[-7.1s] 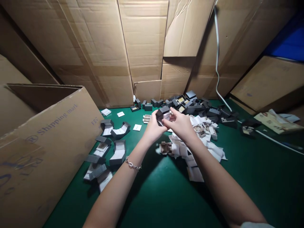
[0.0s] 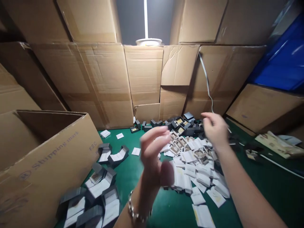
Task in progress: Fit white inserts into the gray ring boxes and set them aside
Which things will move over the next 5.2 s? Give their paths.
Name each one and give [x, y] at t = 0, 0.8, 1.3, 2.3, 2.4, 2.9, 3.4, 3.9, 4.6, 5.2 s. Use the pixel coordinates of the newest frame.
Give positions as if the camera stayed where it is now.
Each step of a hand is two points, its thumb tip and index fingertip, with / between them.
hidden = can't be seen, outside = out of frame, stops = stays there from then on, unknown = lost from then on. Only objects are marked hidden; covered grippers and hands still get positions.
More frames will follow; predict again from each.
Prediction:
gray hinged ring box: hidden [177, 126] [150, 128] [138, 127] [141, 127] [149, 129] [155, 131] [162, 138] stops
flat white lid insert: hidden hidden hidden [171, 148] [173, 145] [170, 132] [171, 131] [168, 141] [164, 140] [164, 137]
left hand: [180, 148]/[183, 134] [162, 125]/[159, 120] [143, 124]/[152, 121] [132, 123]/[142, 120] [134, 123]/[142, 120] [143, 124]/[153, 123] [148, 126]/[158, 125] [156, 130]/[168, 130] [156, 129]/[164, 130] [152, 127]/[162, 128]

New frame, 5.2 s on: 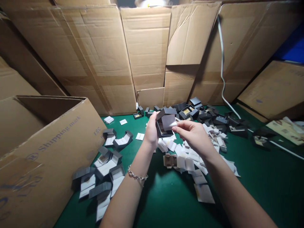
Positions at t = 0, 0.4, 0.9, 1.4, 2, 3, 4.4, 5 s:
gray hinged ring box: [165, 123] [166, 123] [167, 124] [170, 125] [168, 125] [170, 127] [172, 127] [173, 128]
flat white lid insert: [169, 122] [167, 121] [168, 123] [170, 125] [169, 122] [171, 126] [172, 129] [175, 130]
left hand: [155, 112]/[167, 112] [156, 111]/[167, 112] [157, 113]/[167, 114] [160, 114]/[169, 116] [159, 113]/[171, 113] [161, 115]/[176, 114] [162, 116]/[175, 114] [165, 116]/[178, 118]
right hand: [172, 127]/[171, 129] [170, 127]/[168, 128] [169, 128]/[167, 129] [170, 129]/[168, 129] [173, 127]/[172, 127] [174, 130]/[173, 133] [175, 131]/[175, 135] [179, 136]/[171, 135]

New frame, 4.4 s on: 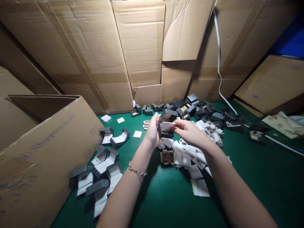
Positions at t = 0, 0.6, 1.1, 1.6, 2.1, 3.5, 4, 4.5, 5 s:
gray hinged ring box: [168, 124] [168, 125] [168, 125] [167, 124] [165, 121] [162, 121] [142, 111] [148, 113] [154, 119]
flat white lid insert: [168, 126] [171, 126] [170, 129] [167, 124] [164, 120] [161, 117] [139, 107] [145, 109] [153, 117]
left hand: [158, 113]/[171, 111] [161, 113]/[173, 115] [161, 113]/[172, 115] [157, 114]/[170, 114] [171, 127]/[167, 117] [168, 125]/[168, 119] [141, 110]/[143, 108] [132, 109]/[146, 105] [139, 109]/[156, 108]
right hand: [170, 127]/[171, 132] [174, 132]/[166, 132] [170, 129]/[167, 131] [167, 128]/[167, 123] [170, 120]/[169, 115] [173, 120]/[173, 107] [158, 150]/[160, 140] [155, 153]/[155, 150] [155, 153]/[155, 152]

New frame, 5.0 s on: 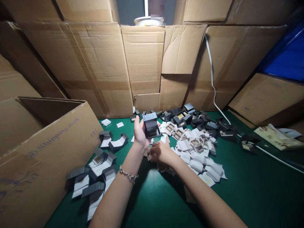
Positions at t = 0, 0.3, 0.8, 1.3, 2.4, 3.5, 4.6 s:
gray hinged ring box: [151, 125] [152, 124] [146, 122] [155, 124] [152, 126] [152, 127] [158, 128]
flat white lid insert: [151, 124] [151, 121] [144, 118] [155, 121] [152, 123] [152, 124] [158, 123]
white slotted ring insert: hidden hidden [166, 130] [169, 129] [168, 129] [165, 122] [171, 133]
left hand: [138, 116]/[153, 115] [143, 119]/[155, 118] [138, 117]/[149, 114] [148, 115]/[158, 112] [161, 125]/[159, 122] [159, 125]/[161, 122] [155, 118]/[161, 120]
right hand: [151, 159]/[152, 157] [154, 157]/[151, 155] [168, 137]/[165, 135] [170, 135]/[166, 124] [171, 121]/[166, 124] [164, 130]/[171, 113] [171, 139]/[173, 132]

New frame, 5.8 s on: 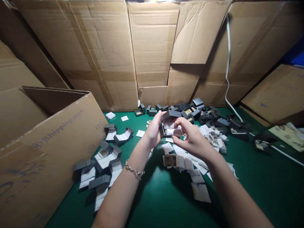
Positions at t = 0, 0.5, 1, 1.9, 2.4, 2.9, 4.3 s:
gray hinged ring box: [170, 124] [170, 125] [170, 125] [163, 122] [165, 124] [170, 125] [156, 123]
flat white lid insert: [168, 120] hidden hidden hidden hidden hidden [154, 124]
white slotted ring insert: [173, 129] [171, 131] [169, 132] [165, 126] [167, 129] [170, 131] [163, 128]
left hand: [162, 110]/[173, 111] [162, 111]/[174, 113] [160, 112]/[168, 113] [144, 118]/[156, 115] [148, 119]/[157, 118] [159, 120]/[161, 118] [160, 117]/[160, 115]
right hand: [175, 136]/[174, 131] [175, 137]/[173, 131] [170, 136]/[165, 126] [169, 125]/[167, 117] [170, 124]/[165, 120] [172, 124]/[170, 123] [168, 128]/[169, 124]

